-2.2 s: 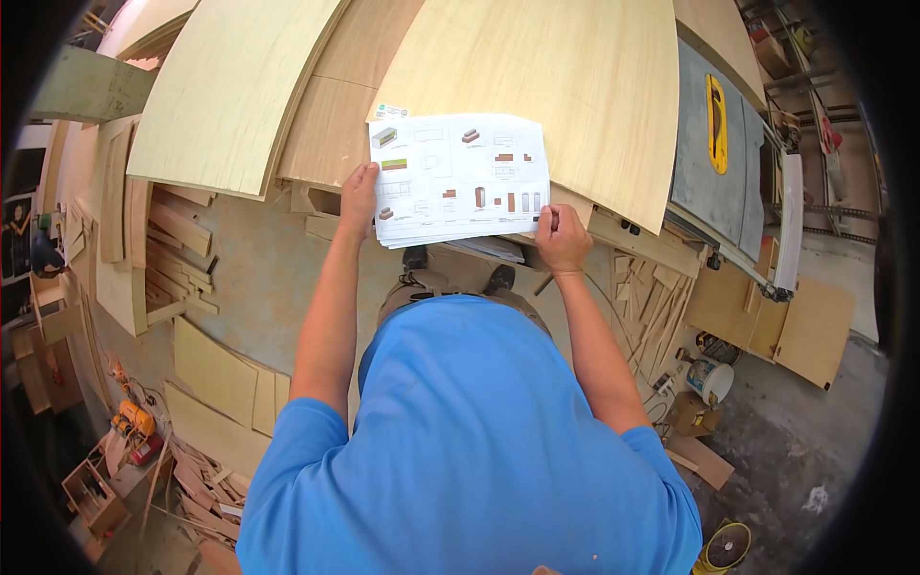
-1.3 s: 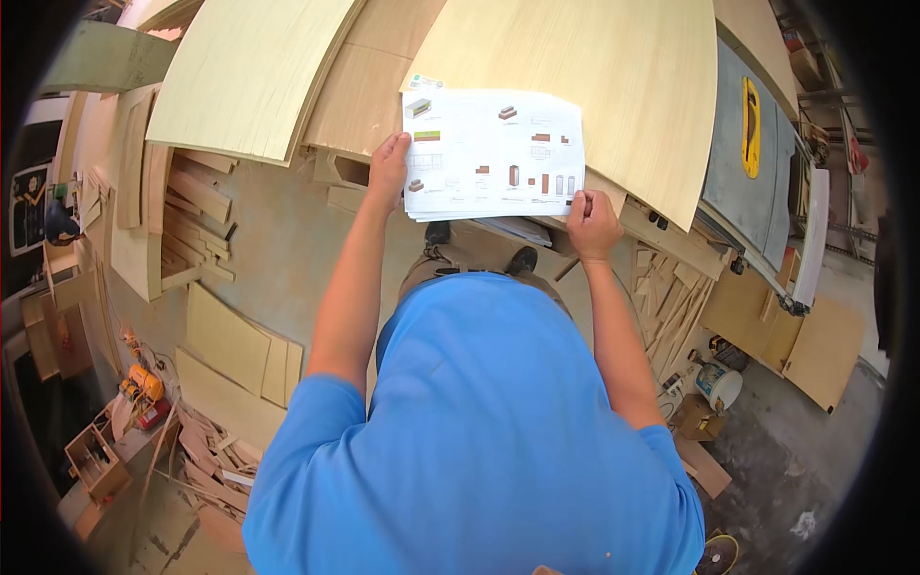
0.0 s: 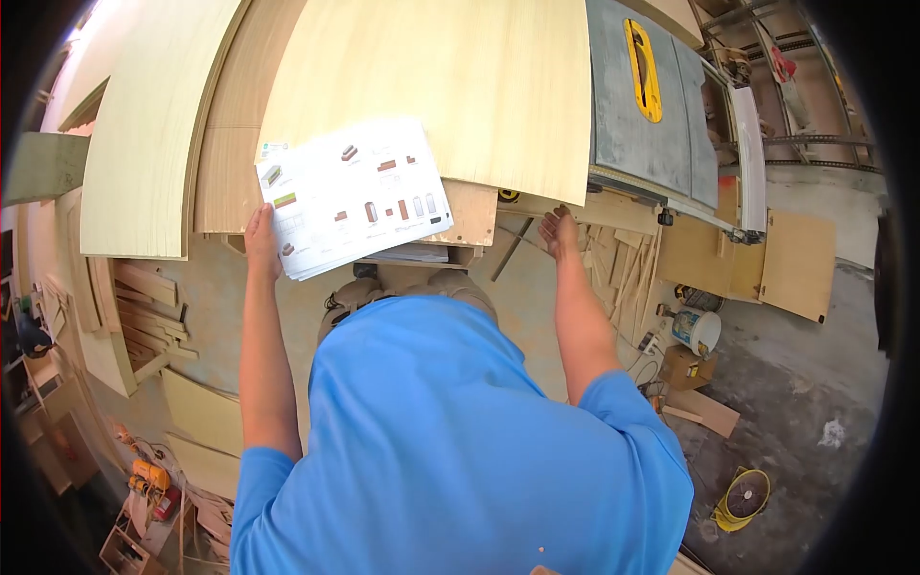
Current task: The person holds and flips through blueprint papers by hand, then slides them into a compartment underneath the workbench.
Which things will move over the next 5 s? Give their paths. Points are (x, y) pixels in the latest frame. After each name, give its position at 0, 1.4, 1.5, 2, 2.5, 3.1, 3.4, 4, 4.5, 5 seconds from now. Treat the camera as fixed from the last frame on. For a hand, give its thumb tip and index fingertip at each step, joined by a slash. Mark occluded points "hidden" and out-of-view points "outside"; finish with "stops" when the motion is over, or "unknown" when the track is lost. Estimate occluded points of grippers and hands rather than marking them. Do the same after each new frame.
right hand: (560, 206)/(552, 208) (506, 291)/(507, 294) (512, 312)/(515, 311) (516, 396)/(516, 374) (509, 403)/(505, 376) (504, 399)/(501, 372) (506, 400)/(503, 371) (504, 396)/(501, 367) (502, 397)/(500, 367) (496, 393)/(496, 365)

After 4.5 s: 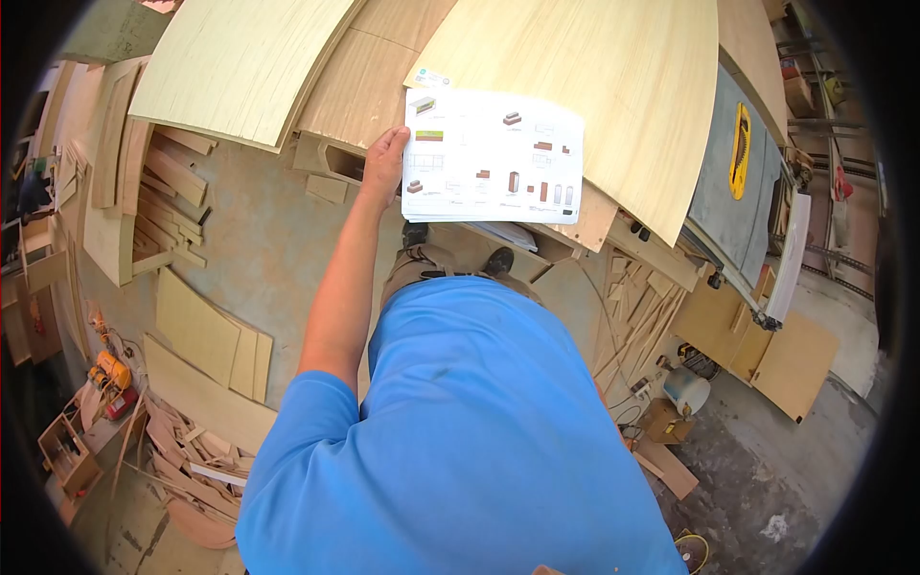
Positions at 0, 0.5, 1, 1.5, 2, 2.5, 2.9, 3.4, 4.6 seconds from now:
right hand: (568, 392)/(574, 364) (567, 387)/(572, 361) (563, 372)/(568, 359) stops

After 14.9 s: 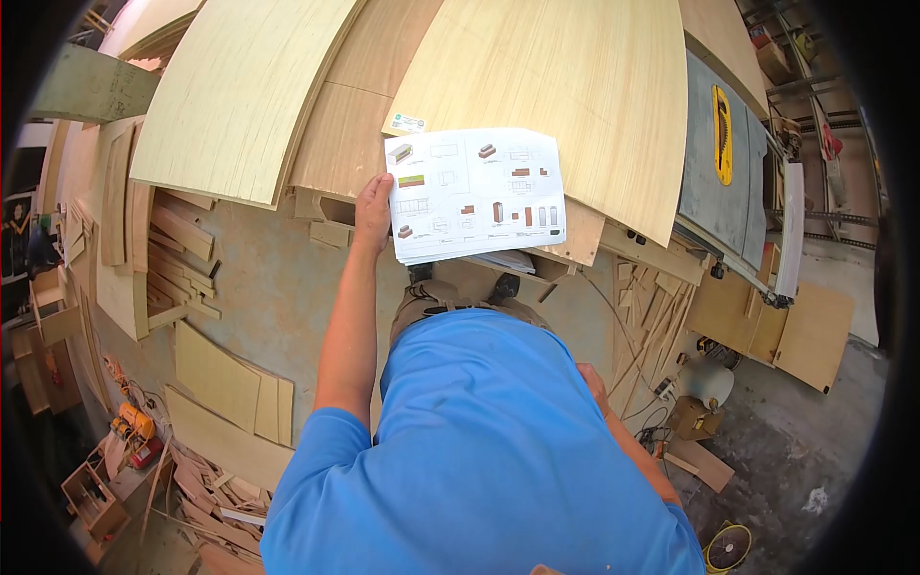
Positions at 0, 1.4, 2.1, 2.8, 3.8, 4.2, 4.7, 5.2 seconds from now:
right hand: (565, 386)/(568, 375) (743, 495)/(750, 415) outside outside (700, 516)/(746, 487) (579, 375)/(581, 354) (561, 392)/(564, 376) (561, 388)/(563, 377)

